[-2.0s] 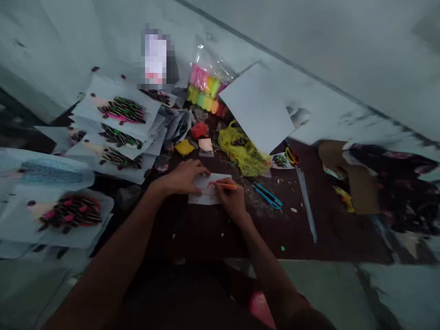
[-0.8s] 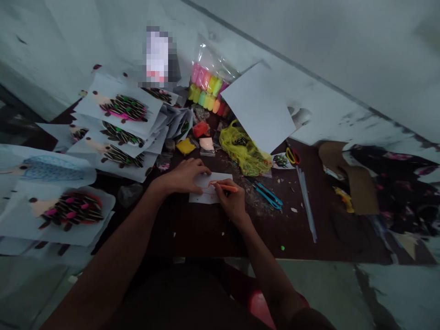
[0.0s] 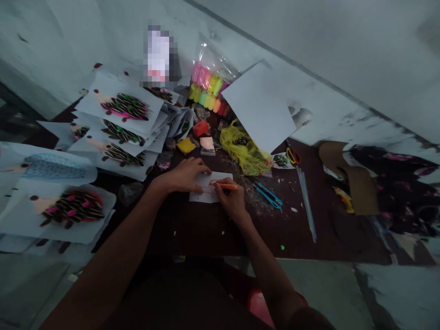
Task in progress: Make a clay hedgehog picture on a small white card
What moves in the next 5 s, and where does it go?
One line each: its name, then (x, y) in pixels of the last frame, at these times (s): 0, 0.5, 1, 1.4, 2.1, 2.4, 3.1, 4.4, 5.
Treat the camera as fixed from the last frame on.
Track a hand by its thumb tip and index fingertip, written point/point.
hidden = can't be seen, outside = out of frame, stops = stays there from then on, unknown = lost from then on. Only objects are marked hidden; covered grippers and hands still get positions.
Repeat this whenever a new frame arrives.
orange marker pen: (226, 186) (228, 185) (228, 186) (227, 188) (235, 187) (230, 185) (227, 185) (230, 184) (231, 183)
right hand: (216, 182)/(212, 184) (218, 182)/(217, 186) (218, 183)/(217, 188) (217, 185)/(217, 191) (225, 182)/(223, 188) (221, 182)/(218, 185) (218, 182)/(215, 185) (221, 181)/(218, 185) (223, 180)/(219, 184)

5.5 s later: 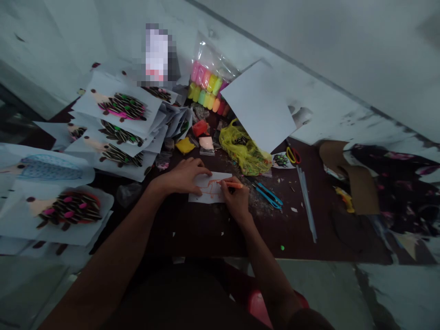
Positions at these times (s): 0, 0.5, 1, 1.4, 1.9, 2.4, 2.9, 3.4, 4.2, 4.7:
right hand: (222, 181)/(220, 186) (224, 180)/(222, 184) (225, 180)/(224, 186) (228, 179)/(227, 184) (226, 180)/(224, 185) (231, 178)/(229, 185) (229, 179)/(228, 185) (231, 180)/(229, 186) (230, 181)/(230, 187) (227, 181)/(225, 187)

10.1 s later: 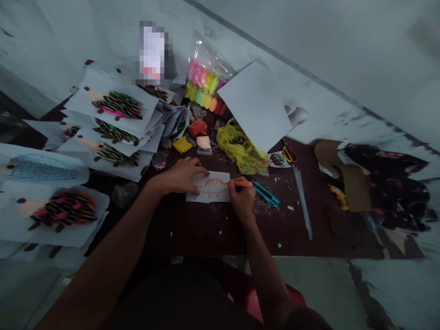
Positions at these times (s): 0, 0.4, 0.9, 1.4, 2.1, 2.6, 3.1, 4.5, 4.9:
orange marker pen: (239, 183) (236, 184) (233, 186) (227, 187) stops
right hand: (231, 179)/(230, 186) (229, 181)/(229, 187) (223, 182)/(222, 188) (217, 183)/(215, 187) (217, 185)/(216, 190) (217, 185)/(216, 192) (218, 186)/(217, 192) (219, 182)/(217, 186) (219, 183)/(217, 187)

